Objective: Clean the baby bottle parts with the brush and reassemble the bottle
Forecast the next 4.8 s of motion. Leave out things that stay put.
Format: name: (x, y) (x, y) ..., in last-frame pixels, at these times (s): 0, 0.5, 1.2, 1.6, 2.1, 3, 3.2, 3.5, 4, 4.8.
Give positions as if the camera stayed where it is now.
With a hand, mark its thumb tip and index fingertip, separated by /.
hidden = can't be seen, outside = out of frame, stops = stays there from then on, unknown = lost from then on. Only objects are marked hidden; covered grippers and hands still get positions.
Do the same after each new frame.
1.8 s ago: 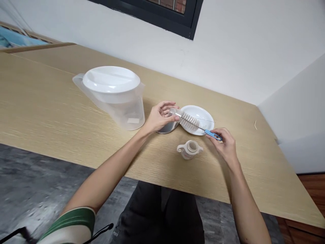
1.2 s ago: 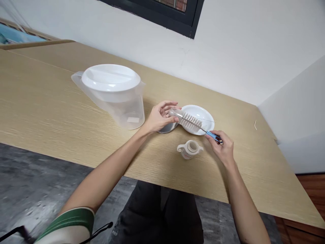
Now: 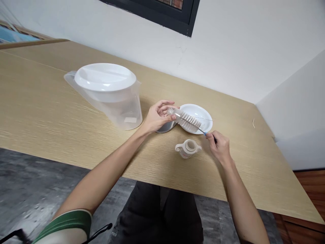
left hand: (177, 118)/(173, 105) (174, 110)/(169, 103) (177, 116)/(172, 104) (174, 108)/(169, 104) (175, 114)/(171, 103) (174, 109)/(169, 104) (175, 111)/(169, 102) (177, 118)/(172, 102) (177, 113)/(170, 104) (177, 115)/(170, 103)
right hand: (208, 134)/(207, 140) (206, 135)/(208, 134) (210, 135)/(209, 141) (206, 135)/(210, 133) (210, 134)/(210, 139) (204, 136)/(207, 134) (205, 136)/(207, 135) (207, 136)/(209, 140) (206, 136)/(210, 136) (204, 137)/(206, 140)

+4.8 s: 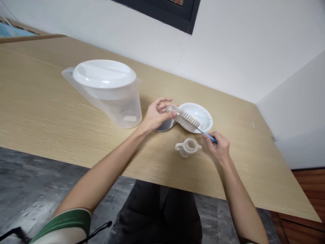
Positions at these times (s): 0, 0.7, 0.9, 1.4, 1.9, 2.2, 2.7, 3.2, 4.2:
left hand: (178, 114)/(171, 102) (177, 110)/(169, 102) (178, 114)/(170, 102) (177, 107)/(170, 105) (178, 114)/(171, 101) (176, 108)/(168, 102) (179, 114)/(172, 104) stops
right hand: (204, 136)/(206, 139) (204, 136)/(209, 133) (207, 134)/(209, 135) (206, 135)/(211, 135) (205, 136)/(208, 138) (208, 135)/(213, 134) (209, 134)/(212, 141) (207, 134)/(211, 135) (207, 135)/(208, 139)

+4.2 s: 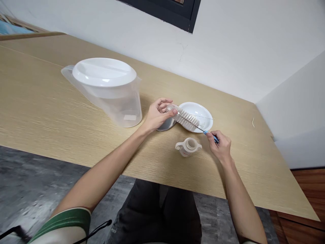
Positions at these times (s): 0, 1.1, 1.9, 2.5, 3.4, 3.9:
bottle brush with blue handle: (195, 125) (194, 125) (200, 122) (210, 115) (224, 109) (225, 108)
clear plastic bottle cap: (172, 111) (171, 112) (169, 106) (165, 109) (165, 114) (165, 124)
left hand: (179, 111)/(171, 103) (177, 107)/(170, 106) (170, 101)/(165, 98) (171, 110)/(168, 103) (169, 106)/(168, 111) (196, 118)/(196, 120)
right hand: (208, 134)/(208, 138) (203, 135)/(205, 133) (212, 131)/(211, 133) (221, 127)/(219, 131) (231, 125)/(227, 126) (232, 124)/(228, 125)

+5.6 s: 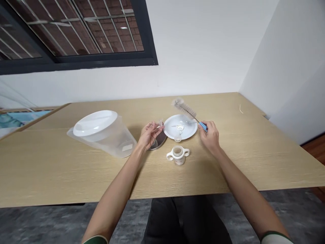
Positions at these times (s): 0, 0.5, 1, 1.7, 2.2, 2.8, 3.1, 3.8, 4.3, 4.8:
bottle brush with blue handle: (190, 115) (184, 116) (179, 125) (180, 125) (186, 118) (180, 126) (181, 125) (185, 120) stops
left hand: (157, 122)/(156, 125) (160, 128)/(158, 123) (161, 129)/(158, 127) (159, 129)/(157, 129) (160, 129)/(157, 127) (159, 129)/(157, 125) (159, 129)/(157, 125) (160, 128)/(157, 127) (157, 127)/(157, 128) (155, 126)/(155, 127)
right hand: (200, 126)/(200, 124) (195, 129)/(193, 128) (190, 136)/(188, 130) (192, 134)/(190, 129) (195, 130)/(196, 125) (191, 135)/(190, 130) (192, 134)/(191, 128) (197, 129)/(196, 126) (193, 132)/(193, 128) (196, 130)/(194, 124)

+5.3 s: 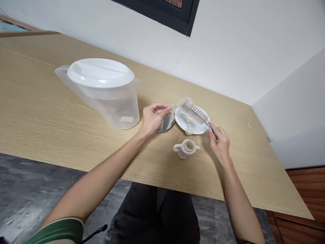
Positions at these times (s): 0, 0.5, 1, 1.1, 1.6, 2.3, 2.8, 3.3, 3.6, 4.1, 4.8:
bottle brush with blue handle: (198, 115) (193, 118) (199, 115) (197, 115) (200, 116) (208, 111) (207, 112) (204, 113) (203, 114) (196, 119) (196, 120)
left hand: (173, 108)/(169, 108) (173, 107)/(168, 107) (172, 107)/(167, 107) (172, 107)/(167, 107) (172, 107)/(166, 107) (172, 107)/(167, 107) (176, 114)/(170, 104) (176, 115)/(167, 103) (176, 115)/(168, 105) (175, 115)/(169, 106) (178, 118)/(173, 108)
right hand: (209, 131)/(208, 124) (205, 133)/(203, 124) (209, 131)/(208, 123) (207, 132)/(206, 124) (210, 131)/(209, 123) (216, 129)/(215, 122) (214, 129)/(213, 123) (212, 130)/(210, 123) (211, 130)/(210, 124) (207, 133)/(207, 126) (206, 133)/(206, 129)

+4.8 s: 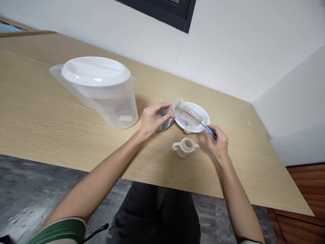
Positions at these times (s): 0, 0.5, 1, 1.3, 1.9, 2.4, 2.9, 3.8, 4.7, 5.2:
bottle brush with blue handle: (194, 118) (196, 120) (212, 112) (195, 119) (208, 113) (192, 117) (199, 116) (210, 111) (204, 112) (199, 115)
left hand: (176, 117)/(172, 107) (174, 114)/(167, 105) (170, 110)/(160, 101) (172, 112)/(162, 103) (172, 111)/(158, 102) (172, 111)/(159, 104) (173, 112)/(158, 105) (171, 109)/(156, 101) (176, 116)/(171, 107) (177, 115)/(170, 111)
right hand: (205, 131)/(205, 128) (206, 132)/(206, 129) (221, 127)/(222, 125) (207, 132)/(207, 129) (218, 128)/(218, 128) (204, 132)/(205, 130) (212, 129)/(210, 130) (216, 126)/(218, 125) (212, 128)/(213, 126) (210, 130)/(210, 125)

